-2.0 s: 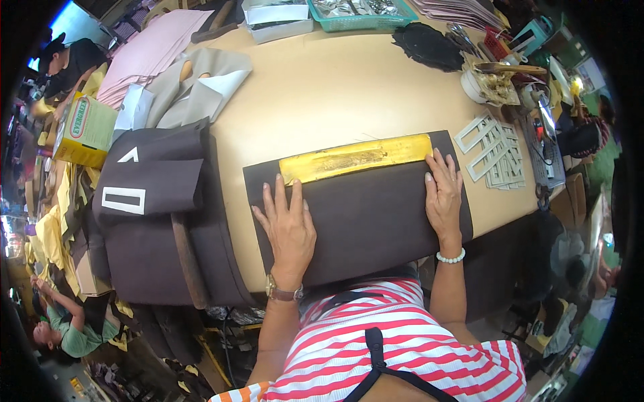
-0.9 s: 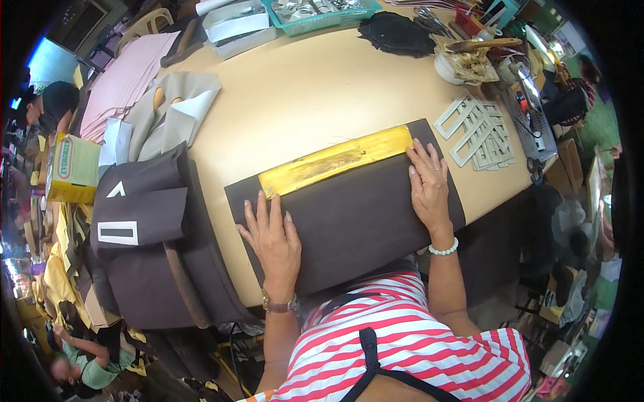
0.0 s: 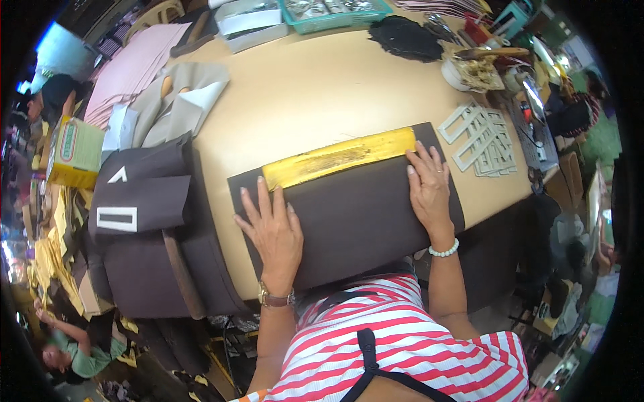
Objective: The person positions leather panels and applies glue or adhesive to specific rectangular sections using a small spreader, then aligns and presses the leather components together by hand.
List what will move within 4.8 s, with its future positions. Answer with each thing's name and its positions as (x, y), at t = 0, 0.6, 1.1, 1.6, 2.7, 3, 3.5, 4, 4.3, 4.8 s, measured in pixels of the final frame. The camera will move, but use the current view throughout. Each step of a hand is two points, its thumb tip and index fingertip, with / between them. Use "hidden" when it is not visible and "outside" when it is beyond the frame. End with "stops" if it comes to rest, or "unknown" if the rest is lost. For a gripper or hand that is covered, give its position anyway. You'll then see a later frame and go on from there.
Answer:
white rectangular slotted frame: (472, 149) (472, 149) (472, 149) (472, 149) (350, 183) (350, 182) (349, 182) (348, 181) (347, 181) (352, 178)
left hand: (286, 207)/(275, 187) (295, 186)/(287, 170) (386, 135)/(388, 123) (433, 139)/(448, 120) (301, 194)/(289, 148) (300, 196)/(291, 149) (299, 199)/(291, 150) (298, 199)/(290, 149) (299, 197)/(298, 165) (292, 217)/(310, 195)
right hand: (411, 169)/(410, 155) (450, 163)/(462, 149) (484, 133)/(492, 126) (454, 159)/(457, 144) (398, 170)/(403, 148) (397, 170)/(405, 148) (395, 170)/(406, 148) (394, 168)/(404, 148) (393, 170)/(393, 160) (323, 207)/(314, 179)

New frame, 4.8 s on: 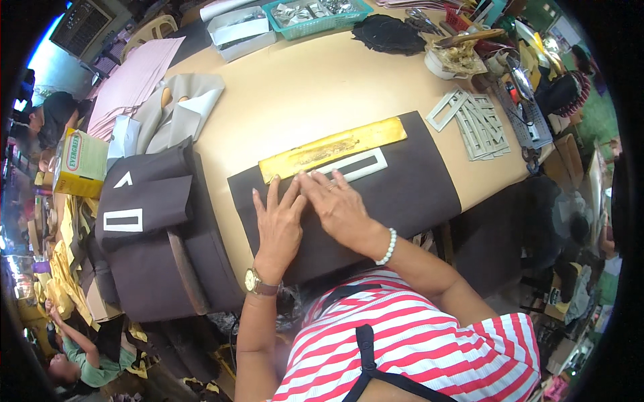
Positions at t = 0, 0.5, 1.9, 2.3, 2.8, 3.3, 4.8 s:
dark brown panel with white frame: (147, 206) (147, 206) (147, 206) (147, 206) (143, 209) (160, 226) (144, 256)
claw hammer: (183, 265) (183, 265) (183, 265) (183, 265) (186, 253) (174, 236) (210, 210)
left hand: (290, 212)/(306, 189) (285, 211)/(306, 185) (236, 210)/(208, 193) (129, 198)/(109, 188) (118, 190)/(114, 188) (134, 159)/(123, 156) (218, 211)/(206, 197)
right hand: (319, 199)/(308, 173) (388, 157)/(391, 125) (337, 131)/(330, 106) (352, 198)/(348, 174) (200, 279)/(184, 273) (184, 269)/(174, 262) (435, 158)/(448, 148)

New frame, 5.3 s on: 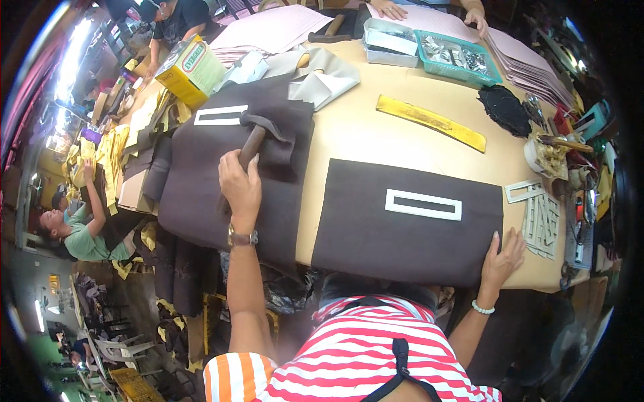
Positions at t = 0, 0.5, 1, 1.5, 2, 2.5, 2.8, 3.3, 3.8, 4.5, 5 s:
dark brown panel: (408, 226) (408, 226) (408, 226) (412, 231) (250, 236) (210, 226) (221, 180) (232, 176) (243, 172) stops
white rectangular slotted frame: (424, 205) (424, 205) (424, 205) (423, 207) (240, 116) (182, 145) (204, 113) (212, 113) (220, 114) stops
claw hammer: (250, 151) (267, 135) (268, 139) (268, 139) hidden hidden hidden hidden (334, 140) (259, 175) (266, 181)
left hand: (256, 157)/(243, 151) (276, 145)/(259, 131) (327, 204)/(309, 178) (336, 206)/(330, 201) (125, 173)/(116, 154) (129, 163)/(123, 139) (164, 125)/(156, 107) unknown
right hand: (498, 235)/(515, 229) (498, 235)/(515, 230) (500, 238)/(515, 227) (503, 228)/(506, 230) (494, 128)/(492, 68) (270, 169)/(266, 127) (284, 134)/(290, 99) (310, 124)/(317, 95) (368, 121)/(368, 97) (288, 158)/(276, 130) (487, 286)/(507, 283)

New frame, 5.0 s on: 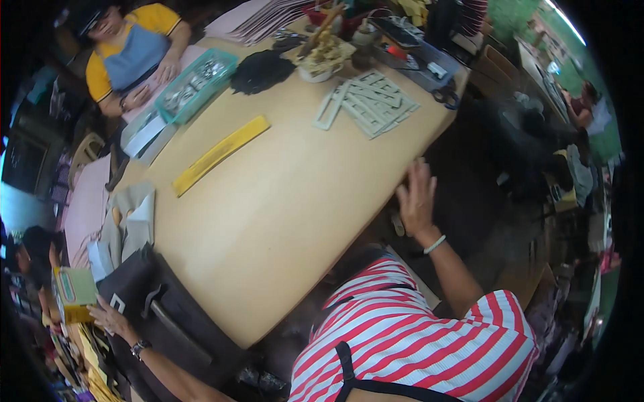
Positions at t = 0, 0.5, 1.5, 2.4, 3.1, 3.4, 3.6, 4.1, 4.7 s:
yellow guide strip: (220, 153) (220, 153) (220, 153) (220, 153) (225, 154) (263, 222) (263, 223) (260, 213) (258, 206)
dark brown panel: hidden hidden (314, 169) (288, 239) (282, 240) stops
left hand: (105, 309)/(94, 296) (279, 261)/(241, 230) (327, 262)/(294, 233) (347, 268)/(307, 232) (345, 260)/(316, 235) (281, 260)/(276, 258) (247, 270)/(246, 275) (246, 267)/(223, 260) (242, 264)/(230, 254)
right hand: (394, 191)/(407, 168) (410, 179)/(413, 160) (314, 200)/(306, 184) (340, 230)/(340, 195) (222, 154)/(213, 139) (256, 194)/(248, 184) (305, 169)/(310, 169) (324, 160)/(315, 148) (322, 167)/(314, 158)

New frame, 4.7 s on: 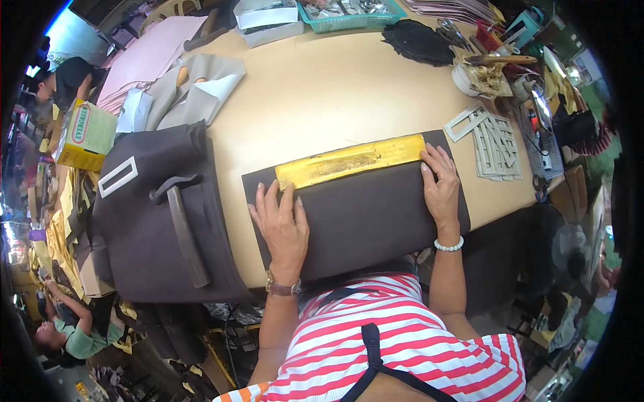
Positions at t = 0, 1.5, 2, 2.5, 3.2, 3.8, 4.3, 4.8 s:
white rectangular slotted frame: (465, 123) (465, 123) (465, 123) (465, 123) (501, 127) (315, 182) (272, 186) (372, 216)
white rectangular slotted frame: hidden hidden hidden hidden hidden (389, 224) (509, 151) (508, 149)
left hand: (296, 203)/(290, 186) (297, 203)/(291, 187) (295, 203)/(290, 187) (292, 197)/(290, 183) (300, 181)/(297, 176) (315, 167)/(337, 157) (258, 174)/(295, 159) (372, 234)/(366, 190)
right hand: (426, 166)/(424, 153) (427, 166)/(426, 152) (424, 167)/(425, 154) (424, 154)/(426, 148) (520, 139)/(523, 123) (447, 230)/(454, 230) (506, 185)/(511, 171) (407, 205)/(410, 175)

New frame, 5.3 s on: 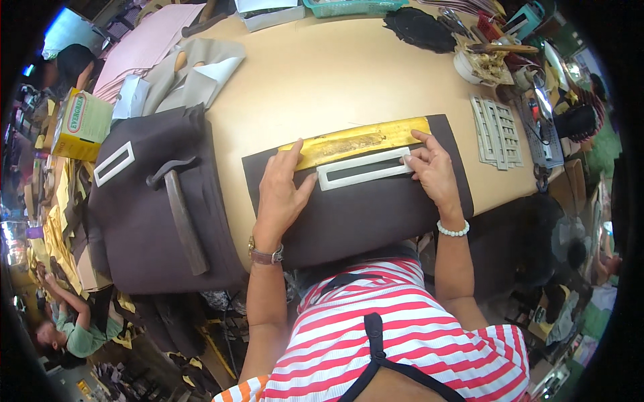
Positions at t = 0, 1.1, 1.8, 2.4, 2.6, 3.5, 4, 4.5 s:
yellow guide strip: (354, 141) (354, 141) (354, 141) (354, 141) (354, 141) (349, 77) (335, 82) (335, 82)
dark brown panel: (357, 203) (357, 203) (357, 203) (357, 203) (357, 203) (357, 203) (368, 195) (158, 257)
white rectangular slotted frame: (364, 169) (364, 169) (370, 167) (368, 166) (368, 166) (368, 166) (368, 167) (67, 203)
left hand: (310, 177)/(300, 140) (312, 186)/(301, 145) (309, 206)/(326, 182) (306, 201)/(326, 180) (306, 205)/(324, 180) (318, 193)/(327, 174) (287, 209)/(283, 185) (65, 287)/(43, 273)
right hand: (409, 157)/(413, 135) (409, 158)/(420, 139) (316, 205)/(331, 160) (392, 172)/(400, 141) (352, 204)/(352, 167) (373, 85)/(367, 67) (459, 157)/(462, 157) (188, 91)/(200, 13)

